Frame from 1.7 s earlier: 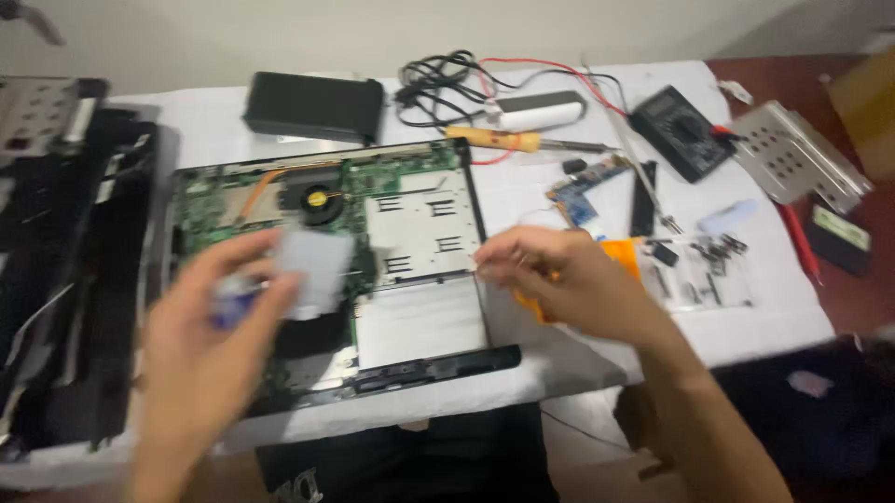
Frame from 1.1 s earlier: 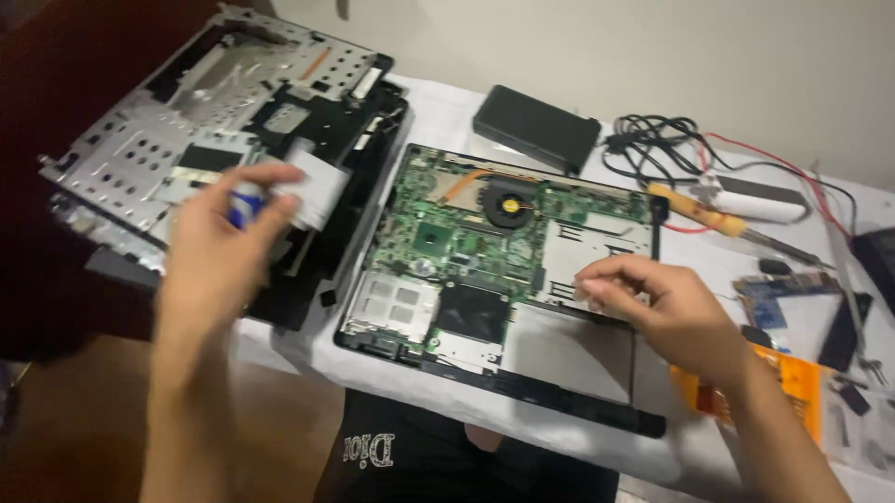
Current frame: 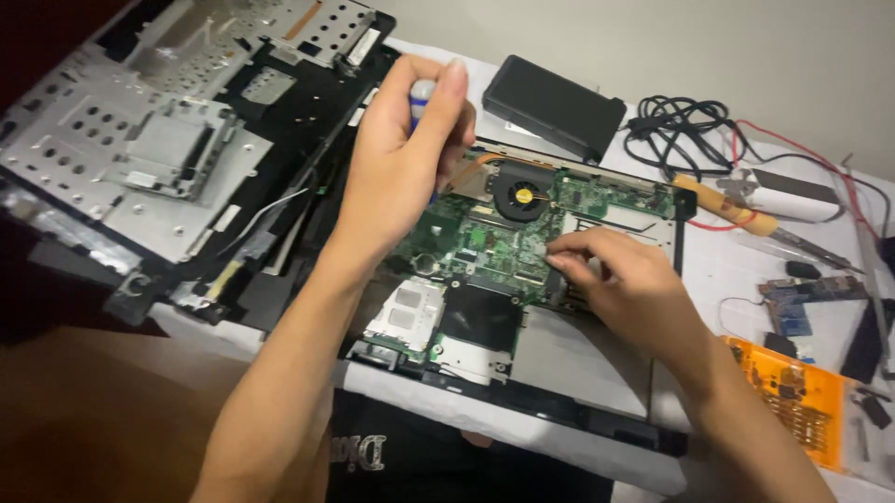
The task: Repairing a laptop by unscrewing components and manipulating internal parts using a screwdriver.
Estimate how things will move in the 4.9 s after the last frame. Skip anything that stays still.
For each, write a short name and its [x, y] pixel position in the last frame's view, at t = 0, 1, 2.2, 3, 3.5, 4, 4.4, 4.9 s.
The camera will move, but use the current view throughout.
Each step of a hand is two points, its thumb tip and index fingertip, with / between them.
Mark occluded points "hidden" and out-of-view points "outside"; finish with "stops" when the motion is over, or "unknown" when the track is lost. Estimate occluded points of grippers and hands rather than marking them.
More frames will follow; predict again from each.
blue and grey screwdriver: [421, 109] [502, 160] [505, 163] [626, 137] [605, 144] [588, 133] [586, 137] [596, 145]
left hand: [459, 74]/[456, 104] [518, 170]/[497, 128] [522, 174]/[498, 135] [642, 150]/[691, 90] [630, 169]/[644, 122] [591, 165]/[592, 100] [604, 181]/[596, 130] [616, 188]/[607, 143]
right hand: [553, 265]/[551, 254] [546, 274]/[558, 234] [548, 273]/[555, 238] [563, 215]/[567, 199] [553, 193]/[572, 197] [566, 183]/[543, 181] [545, 201]/[540, 158] [561, 192]/[556, 155]

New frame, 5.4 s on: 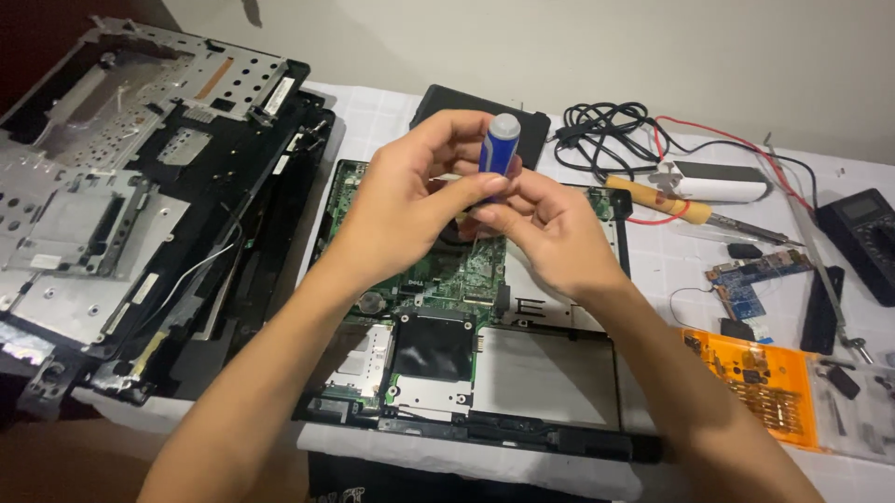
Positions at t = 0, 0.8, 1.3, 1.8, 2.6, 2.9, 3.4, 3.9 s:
blue and grey screwdriver: [496, 158] [506, 162] [488, 174] [495, 161] [488, 177] [500, 188] [495, 171] [468, 150]
left hand: [499, 183]/[499, 131] [496, 197]/[506, 122] [517, 209]/[510, 172] [491, 196]/[499, 142] [516, 216]/[499, 165] [512, 227]/[501, 166] [501, 201]/[514, 147] [492, 179]/[486, 136]
right hand: [482, 215]/[470, 191] [500, 209]/[475, 199] [498, 222]/[485, 214] [492, 212]/[477, 202] [479, 218]/[482, 208] [480, 226]/[479, 213] [494, 219]/[475, 196] [470, 248]/[470, 232]

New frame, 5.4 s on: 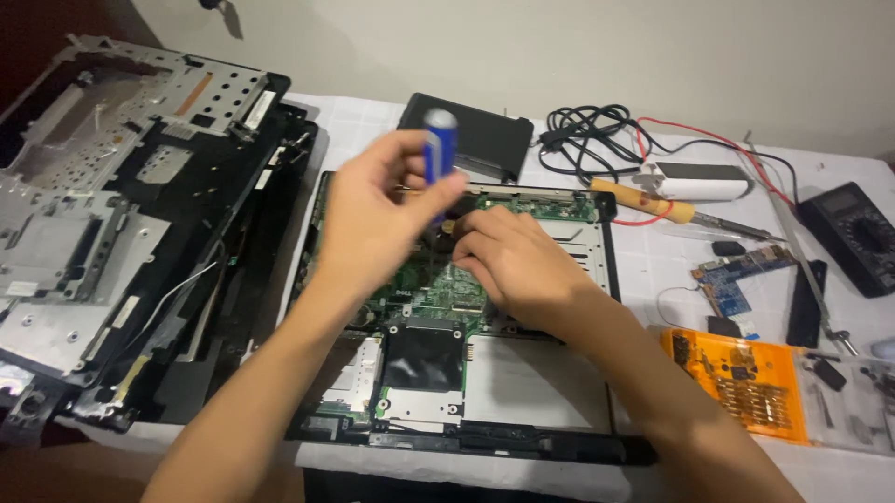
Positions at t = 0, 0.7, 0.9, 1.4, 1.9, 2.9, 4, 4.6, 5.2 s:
blue and grey screwdriver: [439, 163] [401, 155] [415, 160] [439, 167] [466, 172] [480, 183] [471, 176] [498, 211] [497, 207]
left hand: [464, 183]/[448, 149] [422, 138]/[416, 125] [435, 144]/[433, 132] [459, 156]/[449, 130] [495, 198]/[479, 168] [500, 208]/[493, 177] [500, 205]/[482, 171] [515, 253]/[504, 186] [504, 250]/[529, 181]
right hand: [458, 261]/[458, 261] [497, 239]/[495, 248] [642, 261]/[636, 272] [696, 339]/[691, 332] [476, 260]/[478, 253] [478, 260]/[486, 268] [477, 256]/[482, 261] [473, 281]/[496, 277] [483, 266]/[465, 265]

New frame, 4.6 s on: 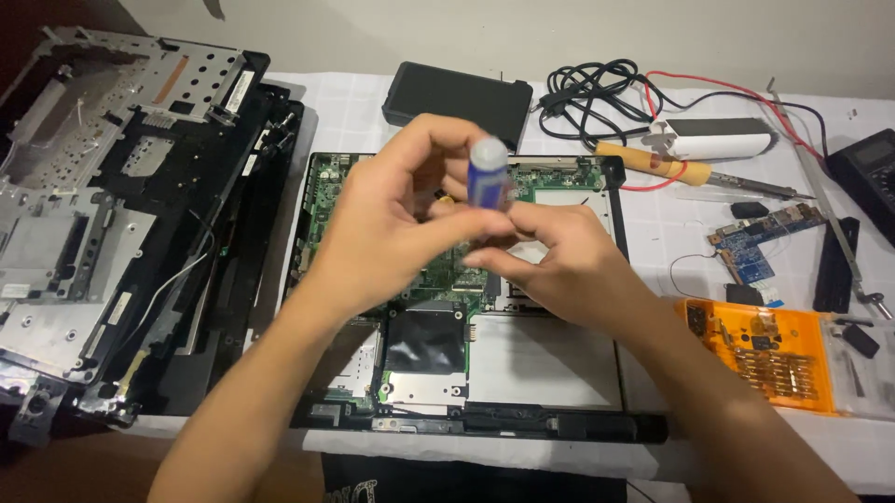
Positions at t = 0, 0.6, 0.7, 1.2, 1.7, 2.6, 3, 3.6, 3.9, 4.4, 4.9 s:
blue and grey screwdriver: [487, 186] [486, 181] [485, 194] [501, 185] [488, 175] [485, 173] [479, 183] [487, 163] [458, 136] stops
left hand: [508, 231]/[493, 157] [495, 228]/[520, 150] [510, 246]/[499, 178] [500, 236]/[515, 155] [495, 224]/[514, 163] [509, 234]/[518, 159] [509, 241]/[518, 171] [504, 216]/[510, 184] [483, 179]/[480, 144] [483, 183]/[477, 152] [481, 182]/[476, 155]
right hand: [471, 262]/[496, 256] [480, 246]/[462, 245] [472, 263]/[455, 220] [492, 241]/[496, 267] [488, 236]/[477, 249] [493, 232]/[506, 257] [483, 247]/[500, 260] [480, 250]/[467, 222] [493, 257]/[499, 262] [497, 254]/[494, 273] [498, 253]/[493, 274]

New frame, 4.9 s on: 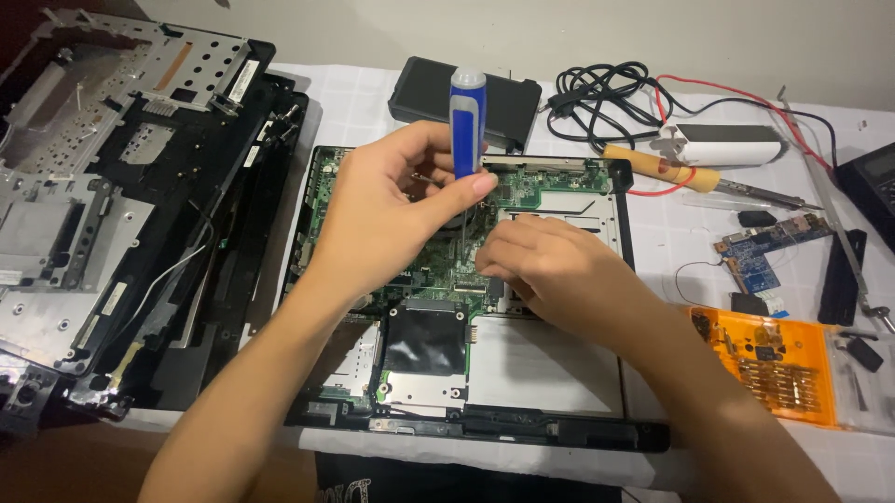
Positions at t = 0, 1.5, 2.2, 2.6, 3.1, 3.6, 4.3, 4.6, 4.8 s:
blue and grey screwdriver: [467, 138] [468, 108] [487, 80] [477, 86] [495, 77] [486, 90] [488, 99] [478, 100] [479, 106]
left hand: [489, 183]/[485, 155] [491, 144]/[481, 116] [504, 114]/[501, 79] [494, 123]/[489, 98] [487, 102]/[497, 44] [505, 121]/[477, 58] [503, 127]/[505, 76] [488, 134]/[492, 90] [494, 141]/[490, 100]
right hand: [503, 255]/[497, 276] [484, 194]/[479, 176] [489, 173]/[480, 163] [485, 174]/[475, 165] [486, 170]/[478, 167] [487, 162]/[476, 165] [499, 175]/[494, 182] [492, 169]/[484, 190] [468, 158]/[465, 159]

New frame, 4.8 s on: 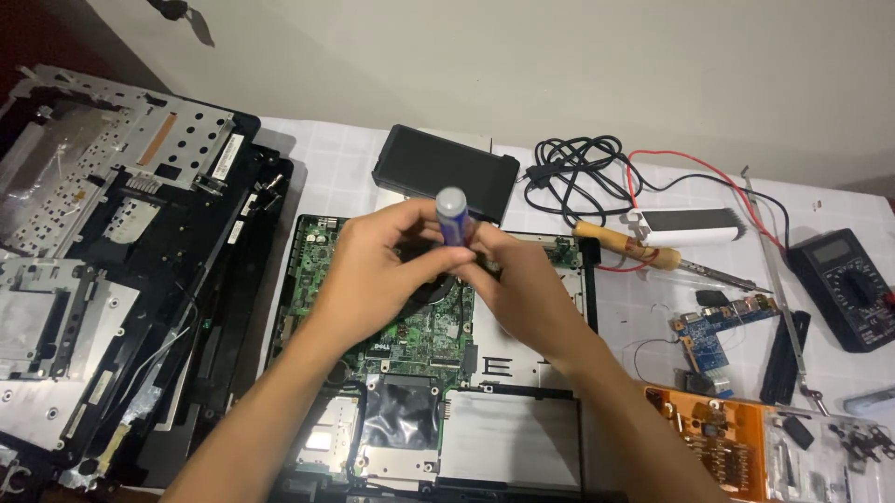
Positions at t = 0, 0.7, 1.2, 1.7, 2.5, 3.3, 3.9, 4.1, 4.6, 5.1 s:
blue and grey screwdriver: [453, 225] [438, 238] [442, 216] [442, 214] [450, 229] [438, 220] [444, 210] [445, 210] [445, 211] [441, 228]
left hand: [466, 259]/[463, 219] [469, 269]/[477, 217] [463, 258]/[453, 221] [468, 259]/[456, 223] [462, 261]/[455, 234] [468, 256]/[458, 218] [462, 250]/[457, 212] [460, 248]/[455, 212] [457, 245]/[449, 207] [462, 257]/[445, 223]
right hand: [443, 255]/[441, 254] [461, 261]/[450, 268] [449, 257]/[449, 249] [443, 260]/[443, 250] [449, 252]/[449, 256] [460, 250]/[449, 264] [463, 249]/[455, 247] [464, 249]/[454, 251] [468, 248]/[457, 259] [457, 252]/[455, 258]

